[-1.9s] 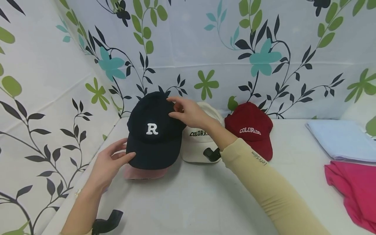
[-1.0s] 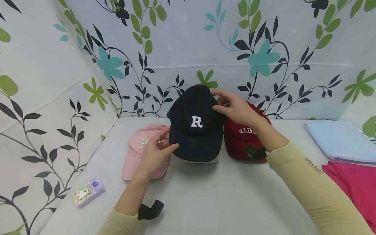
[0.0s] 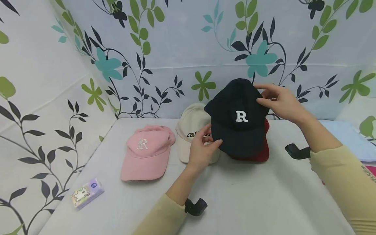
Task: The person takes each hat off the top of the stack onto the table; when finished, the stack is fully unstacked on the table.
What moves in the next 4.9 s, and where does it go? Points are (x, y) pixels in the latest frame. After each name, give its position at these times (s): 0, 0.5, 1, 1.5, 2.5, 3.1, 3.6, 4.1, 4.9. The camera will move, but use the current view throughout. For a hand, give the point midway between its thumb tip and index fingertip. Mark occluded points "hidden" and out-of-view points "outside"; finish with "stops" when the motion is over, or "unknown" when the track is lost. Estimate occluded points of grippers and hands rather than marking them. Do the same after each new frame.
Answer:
navy cap with white R: (238, 118) (259, 119) (273, 121) (287, 122) (294, 134) (291, 136) stops
left hand: (214, 132) (236, 134) (252, 137) (266, 137) (277, 149) (276, 151) (274, 144) (266, 143) (244, 137)
right hand: (253, 93) (274, 95) (290, 97) (304, 98) (308, 116) (306, 116) (307, 111) (298, 131) (288, 157)

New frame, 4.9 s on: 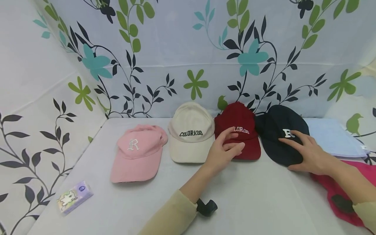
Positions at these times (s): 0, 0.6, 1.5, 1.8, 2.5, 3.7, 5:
left hand: (236, 136) (220, 135) (204, 135) (195, 137) (157, 136) (111, 156) (109, 170)
right hand: (280, 154) (276, 155) (275, 145) (269, 136) (230, 127) (170, 127) (153, 132)

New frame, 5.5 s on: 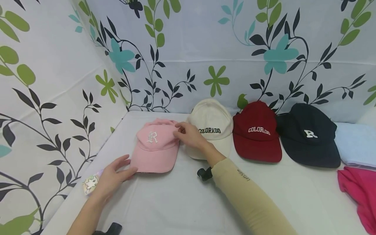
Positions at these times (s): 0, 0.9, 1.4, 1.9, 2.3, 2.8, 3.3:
pink cap with white R: (156, 145) (158, 137) (161, 133) stops
left hand: (130, 162) (135, 153) (138, 147) (140, 149) (140, 149) (139, 150) (137, 146)
right hand: (172, 129) (175, 120) (176, 118) (176, 119) (176, 120) (176, 122) (179, 118)

